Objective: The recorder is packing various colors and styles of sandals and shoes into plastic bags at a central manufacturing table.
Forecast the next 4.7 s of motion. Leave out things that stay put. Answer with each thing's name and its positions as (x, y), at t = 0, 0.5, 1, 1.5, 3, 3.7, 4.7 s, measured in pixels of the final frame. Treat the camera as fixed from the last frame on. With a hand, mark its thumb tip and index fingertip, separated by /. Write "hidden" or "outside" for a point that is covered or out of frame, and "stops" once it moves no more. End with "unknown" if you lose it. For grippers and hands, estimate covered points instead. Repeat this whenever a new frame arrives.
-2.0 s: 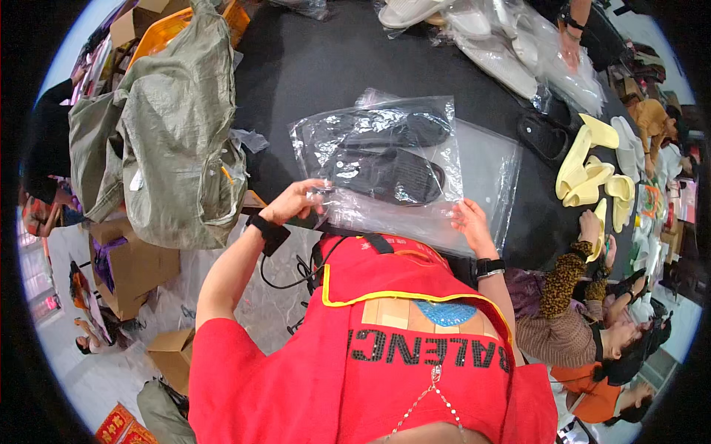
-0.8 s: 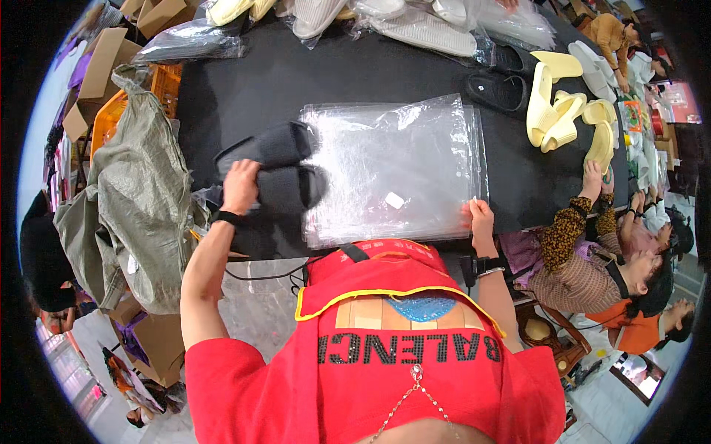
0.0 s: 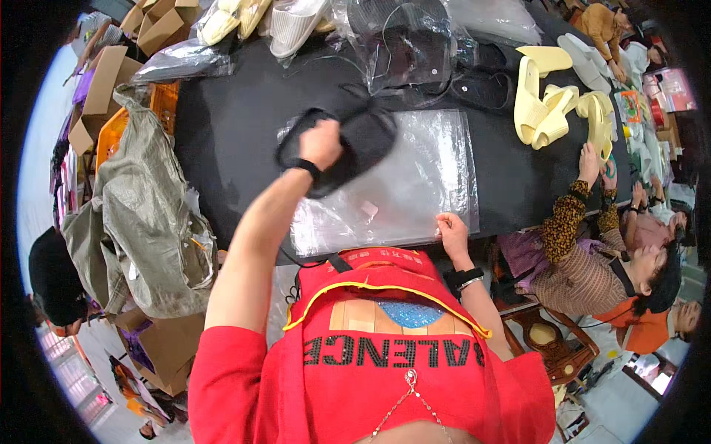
pair of black slide sandals: (339, 144) (364, 193) (244, 169) (369, 148) (472, 136) (465, 137) (523, 129)
clear plastic bag: (383, 181) (379, 162) (385, 179) (376, 180) stops
left hand: (331, 139)/(329, 135) (364, 193)/(365, 186) (224, 179)/(223, 174) (349, 150)/(351, 142) (373, 205)/(381, 196) (349, 197)/(358, 181) (353, 197)/(359, 184)
right hand: (441, 222)/(439, 219) (444, 205)/(442, 200) (456, 217)/(455, 212) (449, 197)/(471, 181) (489, 176)/(506, 166) (465, 172)/(479, 164) (526, 156)/(532, 133)

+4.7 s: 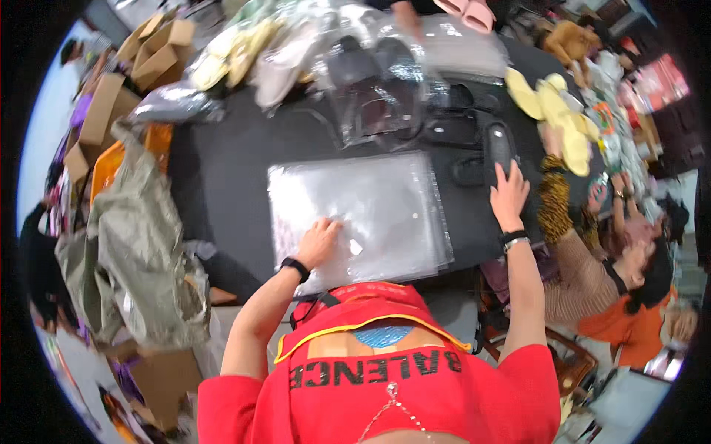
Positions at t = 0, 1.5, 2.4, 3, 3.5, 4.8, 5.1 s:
pair of black slide sandals: (372, 83) (372, 83) (372, 83) (348, 190) (382, 209) (373, 217) (368, 214)
clear plastic bag: (372, 89) (372, 89) (373, 92) (346, 195) (387, 203) (383, 208) (388, 210)
left hand: (334, 240)/(339, 227) (241, 194)/(238, 178) (354, 132)/(354, 137) (330, 140)/(345, 141) (270, 198)/(272, 200) (327, 256)/(335, 236) (359, 230)/(361, 202)
right hand: (497, 187)/(500, 164) (428, 226)/(447, 208) (473, 280)/(476, 274) (387, 203)/(358, 208) (421, 219)/(435, 202) (422, 219)/(425, 216) (407, 225)/(410, 213)

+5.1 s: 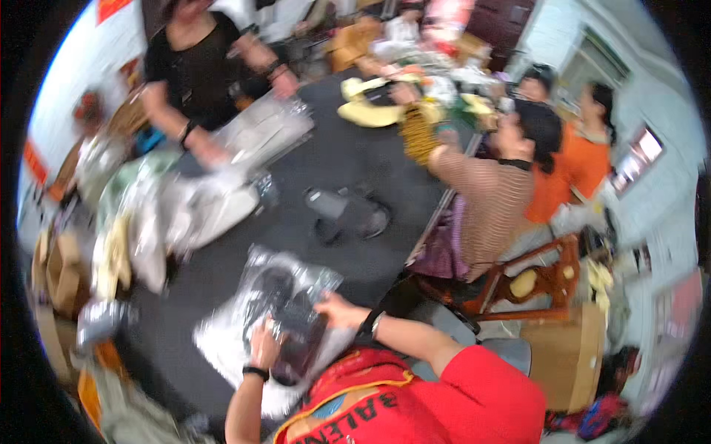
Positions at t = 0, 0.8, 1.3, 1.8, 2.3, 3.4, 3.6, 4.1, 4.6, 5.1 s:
pair of black slide sandals: (284, 319) (266, 320) (262, 336) (239, 364) (161, 368) (207, 317) (230, 302) (214, 304) (213, 366) (231, 340)
clear plastic bag: (284, 309) (281, 309) (271, 309) (276, 297) (276, 323) (290, 325) (300, 336) (297, 337) (291, 329) (274, 334)
left hand: (286, 335)/(270, 314) (261, 330)/(263, 321) (284, 320)/(281, 311) (248, 350)/(245, 341) (176, 401)/(174, 398) (207, 314)/(204, 310) (240, 305)/(237, 298) (225, 303)/(222, 297) (212, 372)/(205, 365) (255, 338)/(255, 330)
right hand: (313, 306)/(311, 294) (336, 297)/(336, 298) (368, 205)/(351, 207) (355, 269)/(352, 277) (338, 292)/(338, 292) (348, 329)/(353, 330) (348, 330)/(352, 331) (349, 328)/(353, 328) (351, 322)/(356, 319) (309, 322)/(294, 293)

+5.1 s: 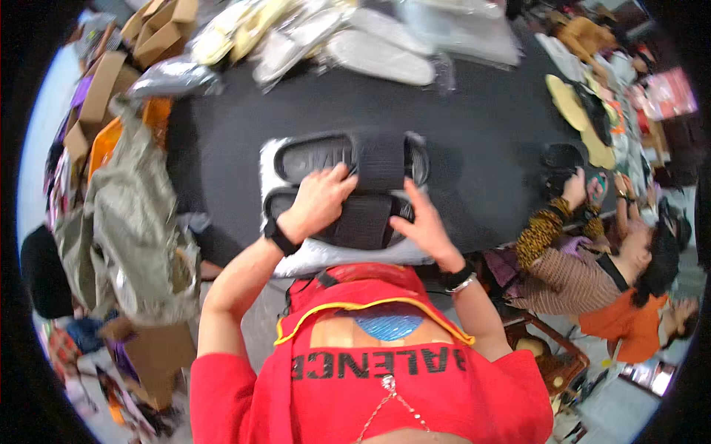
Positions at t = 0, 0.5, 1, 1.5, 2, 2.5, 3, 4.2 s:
pair of black slide sandals: (350, 189) (536, 100) (471, 121) stops
green woven sack: (128, 228) (128, 228) (128, 228) (122, 233) (122, 238) (115, 251) (120, 244) (118, 220)
left hand: (335, 195)/(343, 187) (309, 195)/(313, 176) (228, 211)/(225, 205) (172, 261)/(170, 255) (178, 233)/(165, 221) (66, 310)/(67, 307) (104, 239)/(102, 235) (141, 131)/(138, 125)
right hand: (396, 220)/(405, 184) (491, 156)/(511, 159) (413, 220)/(412, 210) (382, 222)/(380, 209) (363, 226)/(361, 212) (344, 227)/(344, 215) (336, 229)/(337, 215) (322, 243)/(326, 233)

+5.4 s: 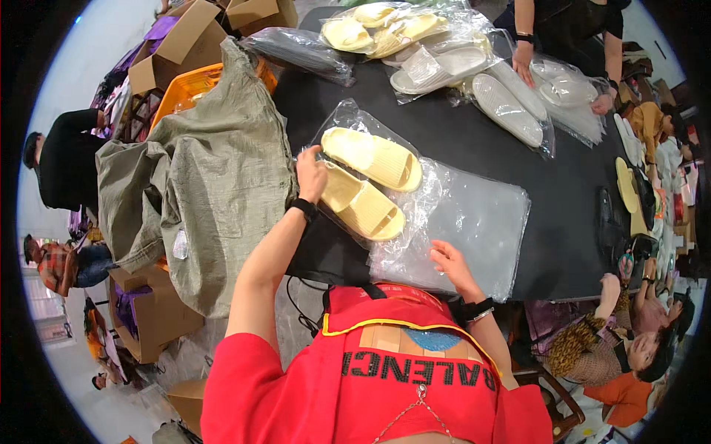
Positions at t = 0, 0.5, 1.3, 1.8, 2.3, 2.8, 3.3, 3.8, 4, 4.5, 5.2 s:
pair of yellow slide sandals: (364, 181) (367, 182) (429, 220) (422, 219) (438, 233) (436, 235) (335, 181) (449, 222) (453, 196) (436, 234) (474, 209)
clear plastic bag: (369, 181) (372, 182) (441, 220) (436, 221) (439, 226) (439, 228) (453, 229) (456, 235) (457, 234) (453, 227) (444, 239)
left hand: (325, 161)/(319, 147) (324, 156)/(317, 151) (379, 214)/(380, 190) (400, 217)/(406, 196) (442, 235)/(453, 227) (447, 238)/(451, 234) (329, 183)/(334, 176) (460, 218)/(467, 215) (464, 202)/(468, 198) (445, 238)/(451, 233) (500, 210)/(503, 209)
right hand: (434, 252)/(433, 243) (414, 223)/(413, 226) (505, 243)/(498, 241) (488, 265)/(487, 261) (487, 257)/(483, 255) (490, 255)/(483, 260) (502, 258)/(495, 266) (490, 286)/(494, 281) (483, 289)/(482, 288) (490, 275)/(489, 272) (483, 280)/(484, 275)

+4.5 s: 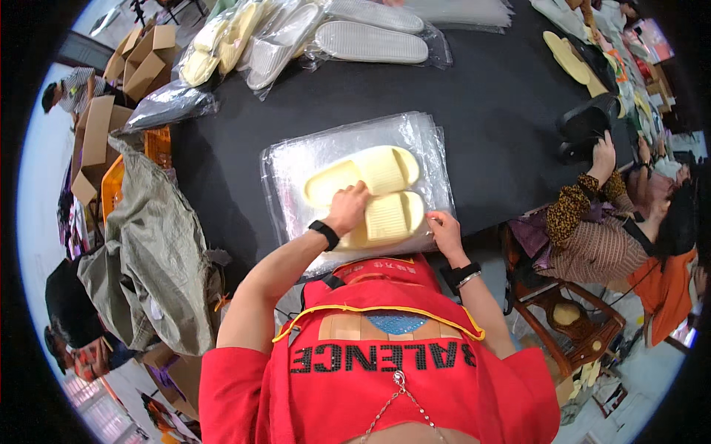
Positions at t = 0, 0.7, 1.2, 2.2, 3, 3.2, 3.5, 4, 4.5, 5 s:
pair of yellow slide sandals: (364, 198) (385, 158) (510, 128) stops
clear plastic bag: (355, 191) (353, 206) (364, 192) (362, 191) (365, 192) (355, 194) (365, 193) (363, 189) (364, 191) (369, 188)
left hand: (359, 203)/(364, 196) (389, 153)/(395, 149) (359, 166)/(361, 143) (297, 207)/(275, 198) (307, 208)/(289, 204) (296, 219)/(286, 212) (299, 217)/(279, 206) (304, 216)/(285, 209) (313, 212)/(295, 206) (309, 207)/(299, 207)
right hand: (431, 217)/(429, 214) (426, 225)/(426, 219) (438, 227)/(437, 221) (433, 206)/(446, 183) (436, 203)/(453, 191) (415, 204)/(422, 200) (420, 206)/(422, 197) (418, 205)/(424, 196) (428, 208)/(430, 196) (438, 207)/(438, 188)

